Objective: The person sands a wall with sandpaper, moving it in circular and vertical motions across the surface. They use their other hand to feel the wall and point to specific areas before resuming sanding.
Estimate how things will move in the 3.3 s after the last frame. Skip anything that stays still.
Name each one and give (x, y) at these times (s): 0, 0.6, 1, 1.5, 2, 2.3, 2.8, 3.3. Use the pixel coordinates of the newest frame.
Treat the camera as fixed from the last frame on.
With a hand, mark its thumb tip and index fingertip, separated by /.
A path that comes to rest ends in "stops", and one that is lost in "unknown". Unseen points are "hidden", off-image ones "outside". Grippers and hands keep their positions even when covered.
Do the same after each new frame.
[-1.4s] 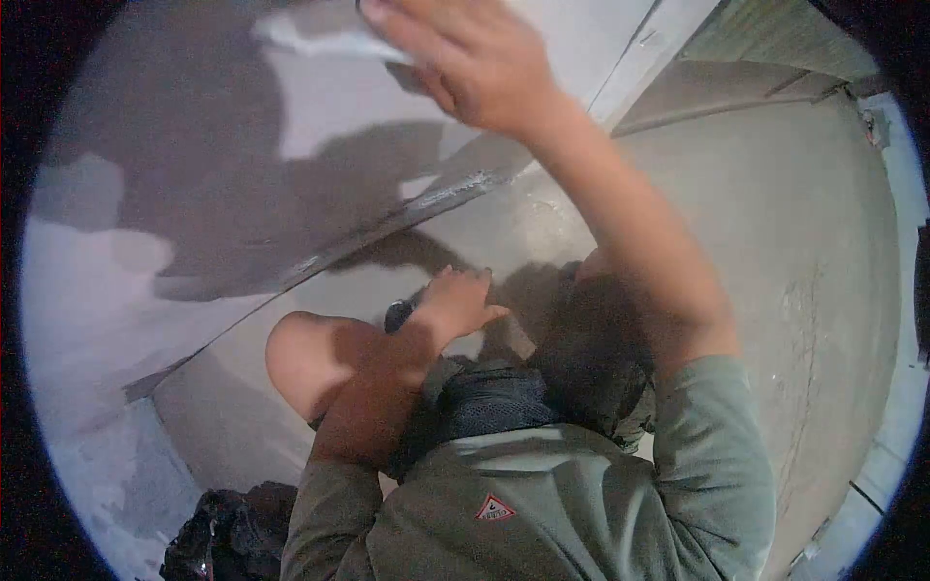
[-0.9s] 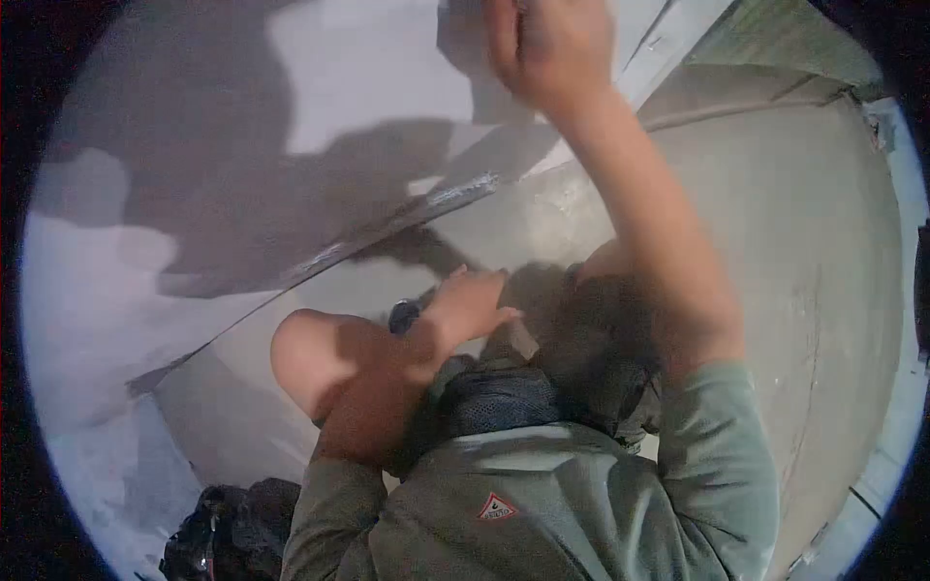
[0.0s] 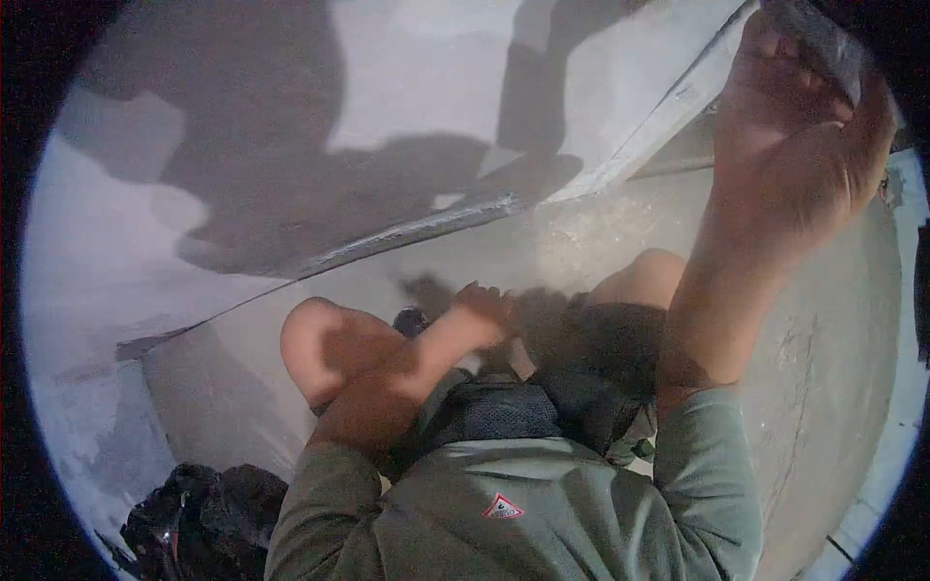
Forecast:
gray sandpaper sheet: (817, 44) (773, 28) outside outside outside outside outside outside
left hand: (518, 333)/(506, 295) (508, 333)/(503, 295) (511, 334)/(499, 299) (512, 337)/(501, 299) (536, 343)/(537, 312) outside/(689, 444) outside (380, 233)/(432, 143)

